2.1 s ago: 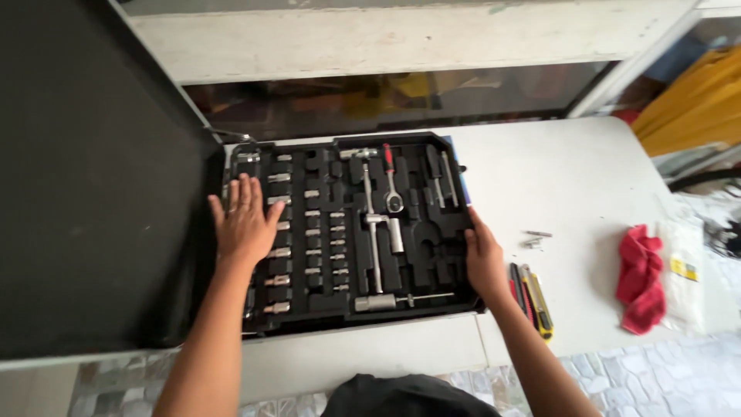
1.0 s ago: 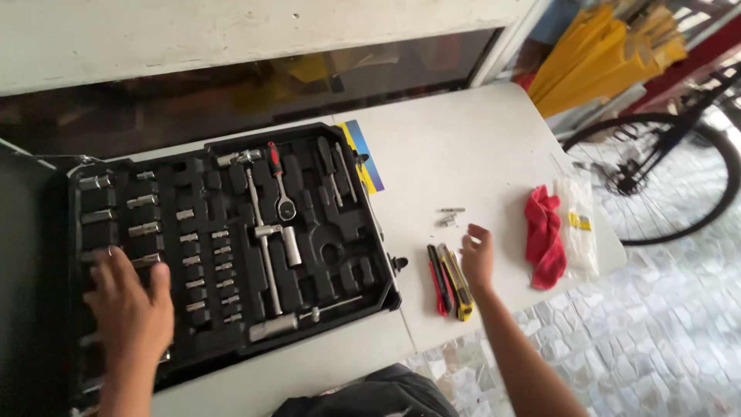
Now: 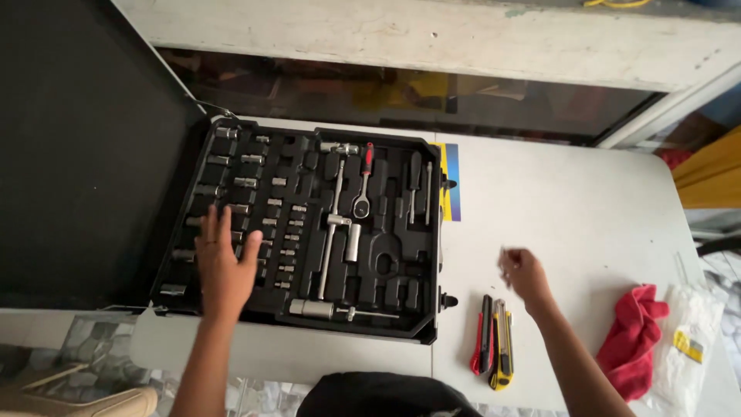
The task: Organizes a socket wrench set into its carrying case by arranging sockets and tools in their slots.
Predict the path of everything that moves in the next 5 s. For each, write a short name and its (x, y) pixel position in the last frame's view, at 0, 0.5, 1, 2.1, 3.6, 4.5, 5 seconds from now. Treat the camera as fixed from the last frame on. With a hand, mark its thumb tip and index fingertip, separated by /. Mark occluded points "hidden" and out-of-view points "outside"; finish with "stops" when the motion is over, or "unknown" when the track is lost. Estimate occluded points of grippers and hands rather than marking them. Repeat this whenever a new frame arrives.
short chrome extension bar: (505, 259) (378, 253) (333, 253) (362, 282) (373, 286) stops
chrome socket adapter: (506, 273) (383, 262) (377, 265) (432, 271) (420, 276) (394, 288) (396, 285)
left hand: (258, 232)/(229, 208) (374, 272)/(377, 246) (330, 258)/(344, 250) (364, 277)/(361, 266) (371, 306)/(373, 267) stops
right hand: (500, 257)/(501, 257) (383, 262)/(389, 246) (387, 259)/(371, 247) (447, 268)/(443, 264) (421, 284)/(419, 262) (410, 296)/(413, 277) (395, 299)/(397, 277)

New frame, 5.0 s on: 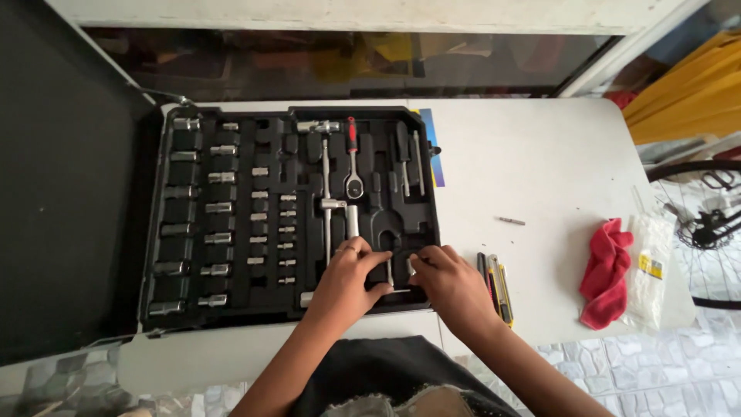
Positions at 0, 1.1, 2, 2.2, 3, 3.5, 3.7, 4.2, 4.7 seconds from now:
short chrome extension bar: (389, 271) (390, 270) (426, 269) (429, 270) (425, 269) (427, 268) stops
left hand: (390, 292)/(389, 255) (392, 290)/(389, 251) (426, 287)/(427, 250) (429, 287)/(428, 253) (410, 281)/(423, 255) (418, 278)/(424, 249) (420, 283)/(424, 253) (362, 256)/(348, 225) (356, 259)/(340, 227)
right hand: (414, 280)/(412, 258) (416, 282)/(415, 261) (439, 262)/(436, 248) (457, 264)/(454, 249) (427, 276)/(436, 261) (432, 279)/(430, 252) (433, 285)/(435, 260) (520, 223)/(516, 214) (513, 221)/(513, 222)

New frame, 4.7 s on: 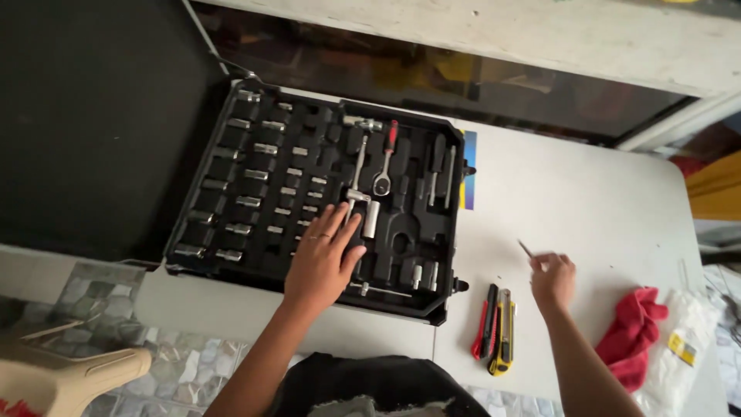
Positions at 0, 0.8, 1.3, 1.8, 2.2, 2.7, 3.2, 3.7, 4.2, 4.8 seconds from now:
thin metal bit rod: (527, 250) (390, 255) (383, 265) (390, 255) (394, 261) (392, 262) (392, 261) (390, 266) (409, 228) (413, 158)
left hand: (363, 249)/(357, 217) (395, 250)/(402, 238) (384, 260)/(388, 244) (394, 256)/(400, 239) (395, 288)/(395, 248) (380, 280)/(393, 234) (385, 282)/(395, 242) (388, 289)/(393, 246) (369, 255)/(359, 214) (322, 224)/(316, 207)
right hand: (534, 261)/(535, 263) (412, 273)/(406, 260) (397, 298)/(399, 290) (396, 297)/(393, 285) (422, 272)/(422, 262) (431, 269)/(431, 259) (431, 269)/(429, 259) (397, 274)/(405, 262) (412, 244)/(415, 237) (413, 156)/(419, 152)

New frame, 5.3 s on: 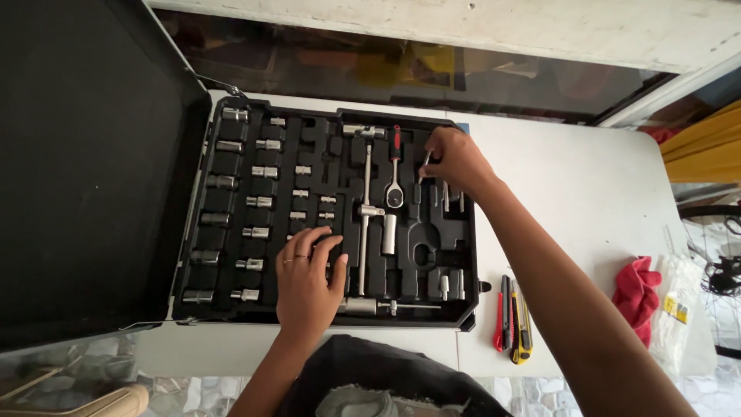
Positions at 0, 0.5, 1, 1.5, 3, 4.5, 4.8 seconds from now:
thin metal bit rod: (425, 166) (432, 166) (427, 166) (439, 258) (421, 156) (417, 161) (420, 165)
left hand: (342, 256)/(336, 240) (343, 255)/(336, 240) (342, 253)/(336, 240) (341, 254)/(336, 241) (233, 235)/(224, 224) (339, 243)/(310, 205) (339, 243)/(311, 205)
right hand: (423, 174)/(430, 150) (428, 169)/(434, 162) (429, 175)/(433, 159) (452, 263)/(450, 257) (417, 164)/(422, 148) (417, 169)/(421, 154) (423, 162)/(419, 147)

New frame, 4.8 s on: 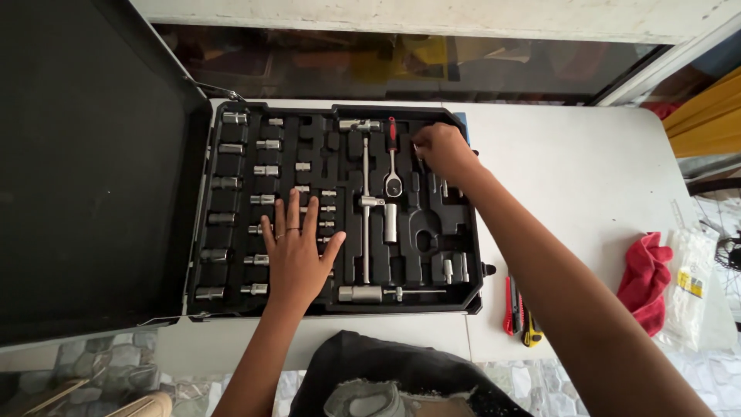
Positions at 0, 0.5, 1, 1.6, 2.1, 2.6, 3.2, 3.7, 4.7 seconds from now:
small chrome socket: hidden hidden hidden hidden hidden (548, 267) (406, 261) (313, 248) (304, 270)
left hand: (342, 234)/(312, 199) (342, 234)/(312, 200) (339, 233)/(314, 201) (402, 262)/(347, 224) (399, 281)/(373, 252) (393, 285)/(366, 255) (407, 268)/(403, 253) (308, 255)/(307, 247) (299, 269)/(290, 271)
right hand: (420, 150)/(415, 136) (422, 160)/(417, 140) (414, 185)/(402, 158) (432, 314)/(436, 271) (547, 292)/(547, 269) (545, 273)/(546, 258) (414, 271)/(409, 258) (377, 264)/(373, 250) (334, 275)/(306, 268)

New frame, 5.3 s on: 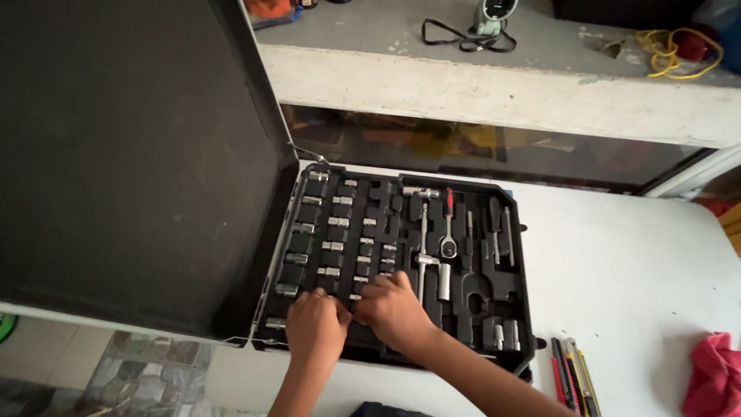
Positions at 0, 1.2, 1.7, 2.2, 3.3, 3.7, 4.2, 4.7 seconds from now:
left hand: (346, 315)/(340, 316) (340, 319)/(335, 308) (341, 326)/(344, 311) (336, 329)/(338, 311) (342, 340)/(343, 313) (344, 317)/(342, 311) (399, 215)/(401, 199) (423, 194)/(421, 192)
right hand: (362, 317)/(361, 318) (362, 322)/(356, 311) (374, 331)/(357, 307) (382, 330)/(354, 307) (369, 347)/(357, 313) (395, 343)/(365, 311) (565, 314)/(558, 303) (553, 304)/(548, 300)

